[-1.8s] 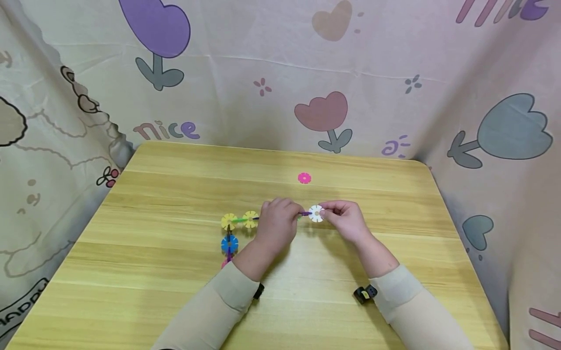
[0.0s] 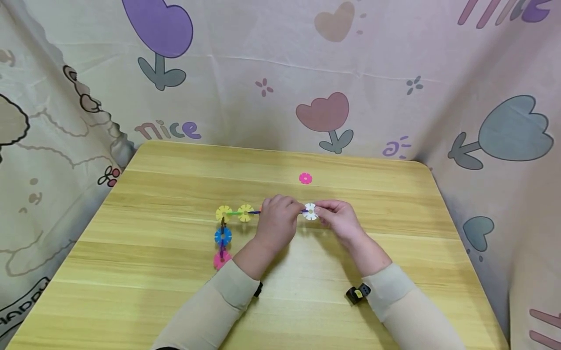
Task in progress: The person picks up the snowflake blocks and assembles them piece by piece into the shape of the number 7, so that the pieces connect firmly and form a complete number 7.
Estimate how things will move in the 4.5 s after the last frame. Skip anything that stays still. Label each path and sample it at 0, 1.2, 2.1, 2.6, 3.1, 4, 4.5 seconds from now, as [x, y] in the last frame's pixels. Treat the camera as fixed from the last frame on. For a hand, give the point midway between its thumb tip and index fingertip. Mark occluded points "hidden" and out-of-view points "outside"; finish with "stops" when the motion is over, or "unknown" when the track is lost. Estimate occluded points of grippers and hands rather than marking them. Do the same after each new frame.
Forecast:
pink snowflake block: [306, 178] [305, 178] [306, 178] [308, 179] [315, 184] [322, 203] [323, 210]
right hand: [310, 207] [304, 180] [303, 179] [306, 180] [315, 183] [323, 205] [323, 211]

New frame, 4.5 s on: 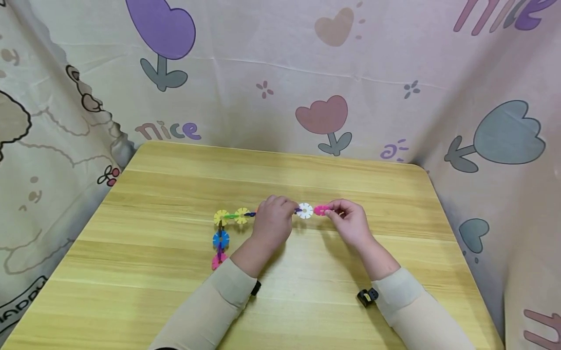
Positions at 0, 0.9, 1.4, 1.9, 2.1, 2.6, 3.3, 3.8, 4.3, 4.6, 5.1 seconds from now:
multicolored snowflake block chain: [242, 215] [242, 214] [244, 215] [244, 210] [246, 206] [249, 206] [265, 198] [268, 195] [281, 206] [286, 207] [299, 206]
white snowflake block: [304, 210] [306, 212] [307, 215] [307, 216] [309, 217] [309, 225] [323, 227] [323, 248] [322, 271] [325, 274] [325, 280]
pink snowflake block: [322, 210] [321, 211] [320, 214] [320, 216] [323, 218] hidden hidden [333, 235] [334, 279] [337, 283] [334, 292]
left hand: [289, 209] [292, 210] [293, 213] [294, 212] [295, 213] [300, 219] [250, 194] [237, 193] [255, 196] stops
right hand: [321, 211] [318, 213] [317, 216] [316, 219] [310, 220] [304, 226] [316, 225] [315, 230] [302, 243] [307, 246] [312, 249]

